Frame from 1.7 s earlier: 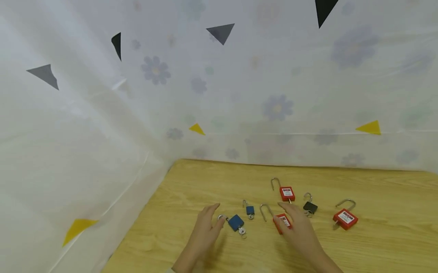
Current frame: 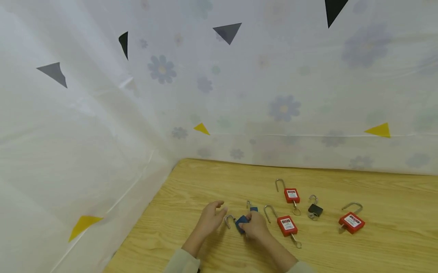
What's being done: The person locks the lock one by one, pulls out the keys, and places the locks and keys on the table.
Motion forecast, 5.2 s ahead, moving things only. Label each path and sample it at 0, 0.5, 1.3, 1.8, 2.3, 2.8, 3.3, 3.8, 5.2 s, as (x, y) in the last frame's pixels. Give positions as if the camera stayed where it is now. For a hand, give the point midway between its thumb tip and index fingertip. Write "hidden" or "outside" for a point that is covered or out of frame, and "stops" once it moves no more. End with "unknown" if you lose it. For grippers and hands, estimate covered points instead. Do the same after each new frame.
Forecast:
large blue padlock: (242, 224) (254, 226) (278, 236) (284, 245) (286, 246) (289, 248) (293, 247) (291, 248) (296, 226)
round-headed silver key with ring: hidden (260, 240) (284, 252) (291, 264) (290, 265) (293, 266) (298, 265) (295, 266) (297, 244)
left hand: (228, 207) (242, 202) (264, 211) (274, 220) (284, 220) (289, 224) (293, 228) (297, 230) (298, 242)
right hand: (245, 223) (256, 224) (278, 233) (285, 242) (286, 245) (289, 247) (293, 246) (291, 246) (300, 223)

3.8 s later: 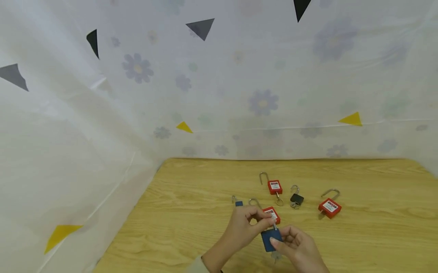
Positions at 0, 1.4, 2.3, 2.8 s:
large blue padlock: (271, 239) (276, 217) (287, 203) (284, 212)
round-headed silver key with ring: (276, 256) (277, 234) (271, 243) (233, 249)
left hand: (276, 221) (278, 233) (274, 243) (236, 251)
right hand: (273, 237) (280, 213) (293, 202) (289, 208)

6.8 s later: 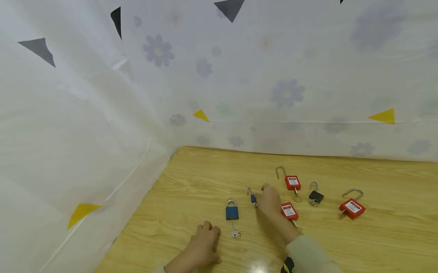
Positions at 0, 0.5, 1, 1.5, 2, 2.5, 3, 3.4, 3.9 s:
small blue padlock: (253, 199) (253, 197) (255, 199) (256, 202) (263, 213) (273, 224) (279, 226) (284, 227) (286, 229)
small silver key with ring: hidden hidden hidden hidden (263, 224) (274, 237) (278, 238) (283, 240) (285, 241)
right hand: (259, 193) (259, 201) (260, 201) (257, 204) (264, 214) (273, 226) (279, 228) (284, 228) (286, 229)

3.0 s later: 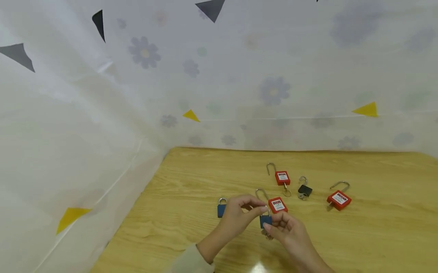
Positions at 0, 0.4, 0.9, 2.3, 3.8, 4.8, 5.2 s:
small blue padlock: (266, 221) (270, 222) (272, 224) (279, 211) (288, 197) (286, 210) (279, 211)
small silver key with ring: (266, 233) (271, 235) (273, 236) (278, 222) (272, 232) (250, 230) (247, 229)
left hand: (269, 207) (275, 209) (277, 213) (279, 220) (273, 232) (245, 231) (245, 229)
right hand: (267, 223) (272, 222) (274, 224) (281, 208) (289, 195) (289, 207) (281, 209)

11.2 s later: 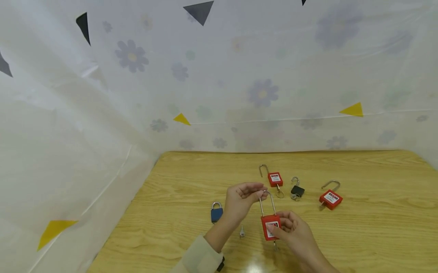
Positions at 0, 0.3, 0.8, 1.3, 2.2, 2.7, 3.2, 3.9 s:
red padlock with white label: (272, 227) (271, 227) (273, 225) (283, 207) (287, 205) (289, 202) (309, 179) hidden
long silver keys on ring: (275, 246) (273, 245) (276, 242) (283, 223) (287, 225) (290, 223) (295, 243) hidden
left hand: (266, 189) (268, 192) (271, 195) (289, 225) (291, 224) (293, 222) (296, 242) unknown
right hand: (273, 218) (272, 217) (276, 215) (285, 199) (289, 198) (291, 193) (310, 173) unknown

